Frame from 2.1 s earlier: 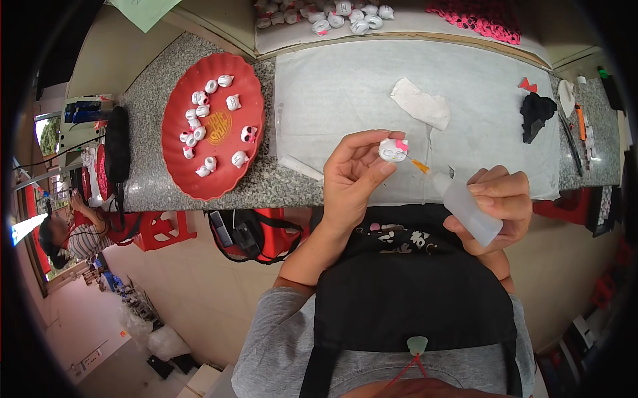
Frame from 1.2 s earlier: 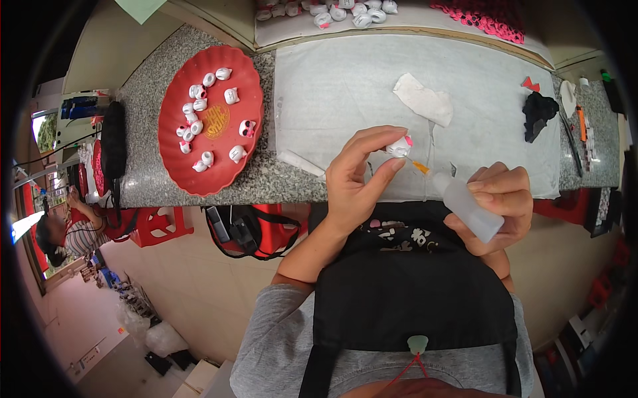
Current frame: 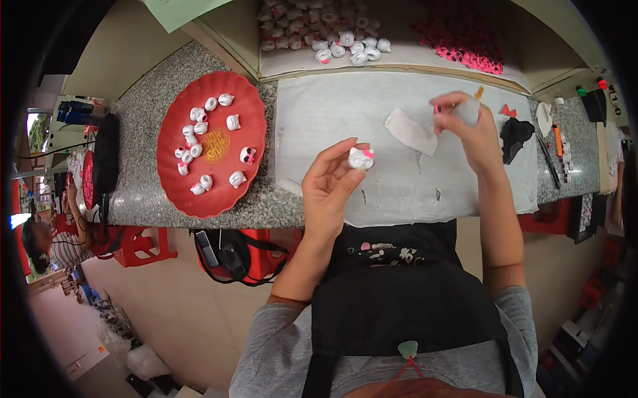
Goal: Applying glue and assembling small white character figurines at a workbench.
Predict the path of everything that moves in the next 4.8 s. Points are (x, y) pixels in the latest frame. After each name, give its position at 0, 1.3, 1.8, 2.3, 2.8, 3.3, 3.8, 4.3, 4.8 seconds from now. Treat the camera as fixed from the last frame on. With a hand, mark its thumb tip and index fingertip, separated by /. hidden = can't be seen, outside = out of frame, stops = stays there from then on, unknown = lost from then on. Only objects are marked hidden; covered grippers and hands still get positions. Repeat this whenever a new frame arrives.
clear glue bottle with orange needle tip: (468, 110) (437, 192) (439, 191) (436, 188) (416, 176) (454, 170) (495, 165) (463, 214) (459, 219)
white cat-head figurine with pink bow: (361, 158) (390, 181) (402, 190) (400, 183) (336, 168) (204, 150) stops
white cat-head figurine with pink bow: hidden hidden hidden hidden hidden hidden (402, 119) (389, 168) (392, 172)
tiny pink sunglasses: (437, 107) (390, 191) (400, 198) (398, 191) (337, 173) (271, 161) (209, 152) stops
left hand: (361, 173)/(350, 140) (393, 195)/(395, 169) (396, 201)/(401, 181) (394, 194)/(397, 169) (335, 176)/(328, 161) (390, 47)/(397, 41) (401, 118)/(407, 106) (391, 183)/(380, 150) (394, 187)/(384, 154)
right hand: (440, 117)/(440, 109) (406, 198)/(409, 175) (406, 205)/(407, 179) (409, 196)/(405, 173) (394, 190)/(391, 147) (448, 188)/(448, 149) (491, 176)/(497, 154) (441, 230)/(476, 206) (439, 233)/(471, 211)

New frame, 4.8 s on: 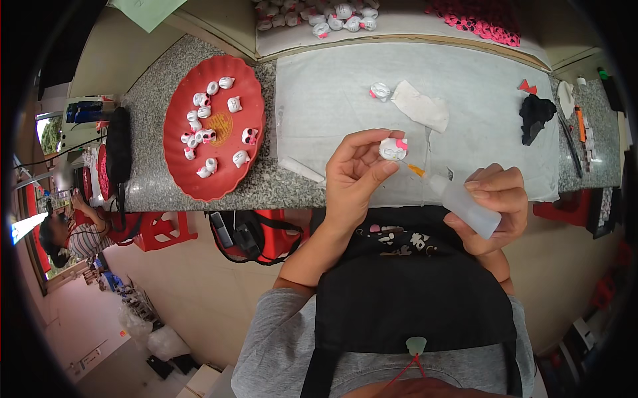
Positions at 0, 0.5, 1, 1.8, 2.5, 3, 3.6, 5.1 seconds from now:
clear glue bottle with orange needle tip: (466, 205) (467, 205) (466, 207) (456, 208) (466, 26) (468, 33) (456, 161) (438, 168)
white cat-head figurine with pink bow: (393, 149) (395, 150) (396, 152) (394, 152) (339, 130) (345, 136) (397, 150) (400, 170)
tiny pink sunglasses: hidden hidden hidden hidden hidden (444, 30) (408, 168) (403, 177)
left hand: (395, 166)/(383, 130) (396, 168)/(385, 132) (399, 170)/(389, 134) (398, 169)/(395, 142) (348, 146)/(326, 121) (358, 151)/(341, 123) (395, 162)/(391, 137) (395, 181)/(398, 158)
right hand: (442, 220)/(478, 197) (441, 217)/(478, 201) (441, 219)/(478, 201) (434, 221)/(469, 201) (454, 35)/(452, 19) (448, 41)/(446, 37) (422, 169)/(427, 161) (406, 182)/(406, 156)

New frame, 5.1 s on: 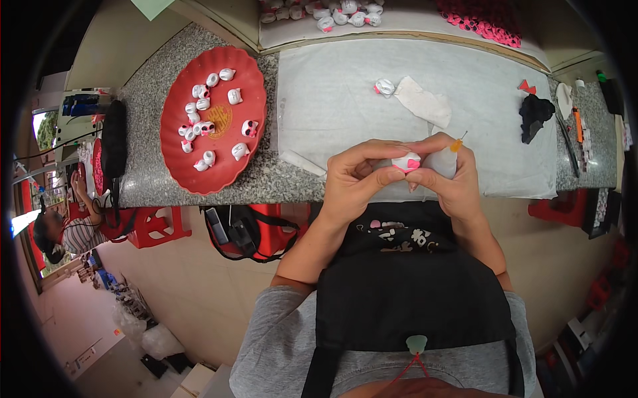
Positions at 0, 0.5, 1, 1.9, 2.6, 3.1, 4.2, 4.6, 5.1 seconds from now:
clear glue bottle with orange needle tip: (442, 162) (453, 146) (456, 119) (477, 131) (477, 194) (470, 196) (472, 197) (468, 199) (472, 192)
white cat-head figurine with pink bow: (406, 162) (385, 142) (373, 135) (208, 120) stops
white cat-head figurine with pink bow: (384, 88) (384, 88) (384, 88) (379, 97) (390, 140) (393, 142) (397, 143) stops
tiny pink sunglasses: (407, 170) (391, 150) (377, 141) hidden hidden hidden hidden hidden hidden
left hand: (399, 174)/(402, 151) (385, 154)/(382, 131) (366, 143)/(364, 120) (385, 109)/(385, 87) (395, 157)/(381, 122) (398, 160)/(385, 125) (400, 161)/(390, 125) (402, 162)/(394, 128) (397, 156)/(396, 129)
right hand: (409, 175)/(409, 149) (422, 153)/(421, 128) (436, 116)/(437, 101) (477, 140)/(476, 116) (445, 210)/(490, 182) (437, 211)/(482, 185) (438, 211)/(483, 189) (437, 213)/(480, 189) (442, 200)/(478, 178)

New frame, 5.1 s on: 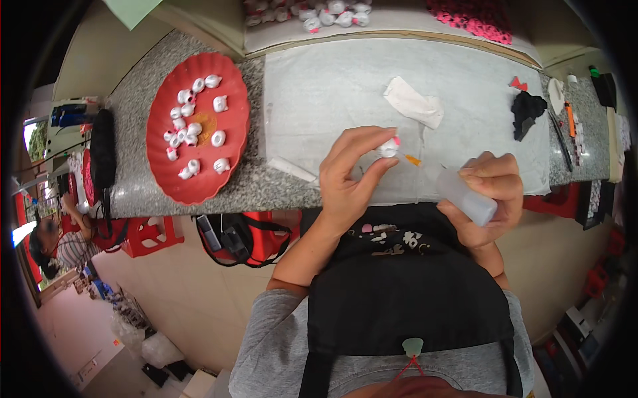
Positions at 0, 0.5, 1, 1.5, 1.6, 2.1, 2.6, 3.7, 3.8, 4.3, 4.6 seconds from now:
clear glue bottle with orange needle tip: (464, 195) (457, 13) (428, 5) (471, 122) (458, 149) (446, 161) (438, 162) (441, 166) (440, 169) (434, 165) (432, 110)
white cat-head figurine with pink bow: (389, 146) (351, 139) (360, 139) (378, 140) (386, 143) (395, 153) (392, 154) (404, 167) (401, 165) (395, 163) (353, 141)
tiny pink sunglasses: hidden hidden hidden (423, 121) (409, 148) (398, 160) (394, 163) (403, 175) (399, 174) (395, 172) (358, 148)
left hand: (386, 160)/(384, 133) (359, 155)/(344, 123) (369, 154)/(355, 123) (383, 155)/(375, 124) (387, 157)/(381, 126) (393, 169)/(397, 140) (389, 169)/(387, 141) (396, 181)/(398, 157) (394, 180)/(396, 154) (388, 174)/(385, 148) (349, 154)/(343, 131)
right hand: (433, 204)/(469, 181) (445, 21)/(450, 17) (427, 11)/(439, 8) (437, 121)/(439, 115) (423, 152)/(428, 144) (413, 165)/(417, 158) (408, 173)/(412, 140) (408, 182)/(405, 152) (408, 180)/(404, 153) (409, 175)/(401, 151) (425, 115)/(422, 102)

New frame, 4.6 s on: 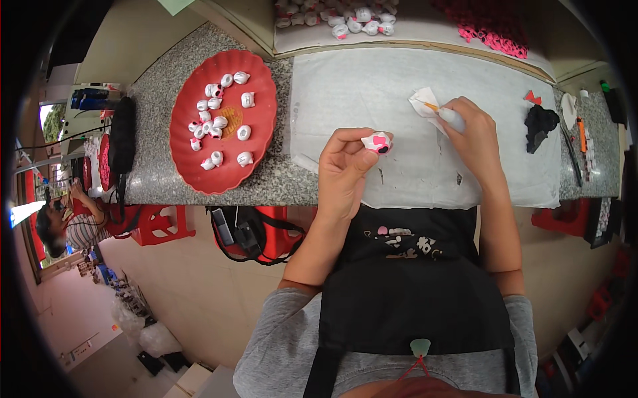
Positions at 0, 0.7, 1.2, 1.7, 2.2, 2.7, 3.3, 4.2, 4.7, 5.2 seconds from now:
clear glue bottle with orange needle tip: (451, 118) (489, 143) (444, 160) (442, 157) (446, 159) (462, 133) (491, 144) (482, 199) (476, 203) (477, 203)
white cat-head figurine with pink bow: (376, 142) (386, 145) (402, 159) (405, 163) (410, 163) (236, 112) (229, 112) stops
tiny pink sunglasses: (381, 149) (387, 153) (402, 167) (403, 171) (409, 172) hidden hidden hidden hidden hidden
crumpled white tissue: (426, 104) (444, 138) (448, 106) stops
left hand: (372, 154)/(368, 132) (382, 156)/(377, 130) (405, 172)/(396, 145) (404, 177)/(405, 153) (407, 175)/(406, 155) (246, 119)/(233, 100) (383, 30)/(390, 19) (402, 161)/(392, 126) stops
right hand: (444, 123)/(442, 110) (456, 137)/(459, 133) (415, 170)/(410, 145) (415, 168)/(411, 151) (419, 170)/(415, 151) (473, 131)/(452, 105) (504, 147)/(485, 119) (450, 216)/(494, 189) (444, 220)/(487, 196) (450, 215)/(488, 196)

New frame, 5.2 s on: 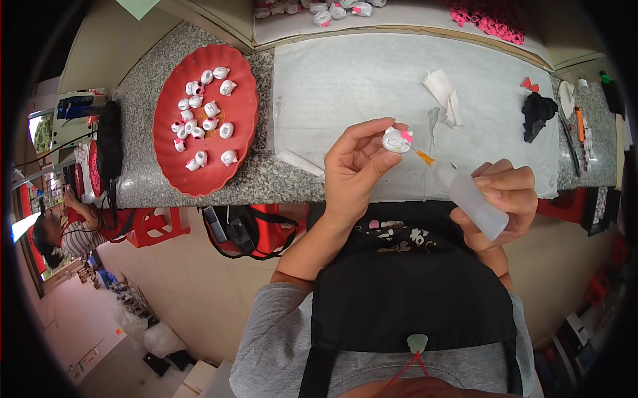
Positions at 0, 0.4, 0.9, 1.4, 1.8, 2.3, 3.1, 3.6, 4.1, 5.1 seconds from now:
clear glue bottle with orange needle tip: (476, 203) (473, 205) (474, 198) (512, 182) (464, 192) (469, 189) (484, 28) (480, 29) (479, 140) (450, 162)
white cat-head figurine with pink bow: (398, 139) (401, 144) (405, 141) (372, 129) (378, 136) (380, 137) (356, 129) (360, 130) (399, 135) (412, 161)
tiny pink sunglasses: hidden hidden hidden hidden hidden hidden hidden (459, 22) (431, 143) (411, 171)
left hand: (397, 157)/(385, 119) (402, 162)/(394, 125) (402, 160)/(399, 128) (375, 145)/(361, 116) (382, 155)/(373, 124) (382, 156)/(374, 124) (363, 147)/(346, 111) (364, 148)/(350, 113) (401, 153)/(394, 118) (404, 173)/(406, 148)
right hand: (446, 215)/(488, 196) (442, 217)/(486, 196) (444, 209)/(485, 190) (492, 192)/(526, 167) (432, 207)/(478, 182) (435, 201)/(481, 176) (477, 36)/(479, 18) (462, 31)/(463, 27) (444, 144)/(449, 138) (418, 177)/(415, 141)

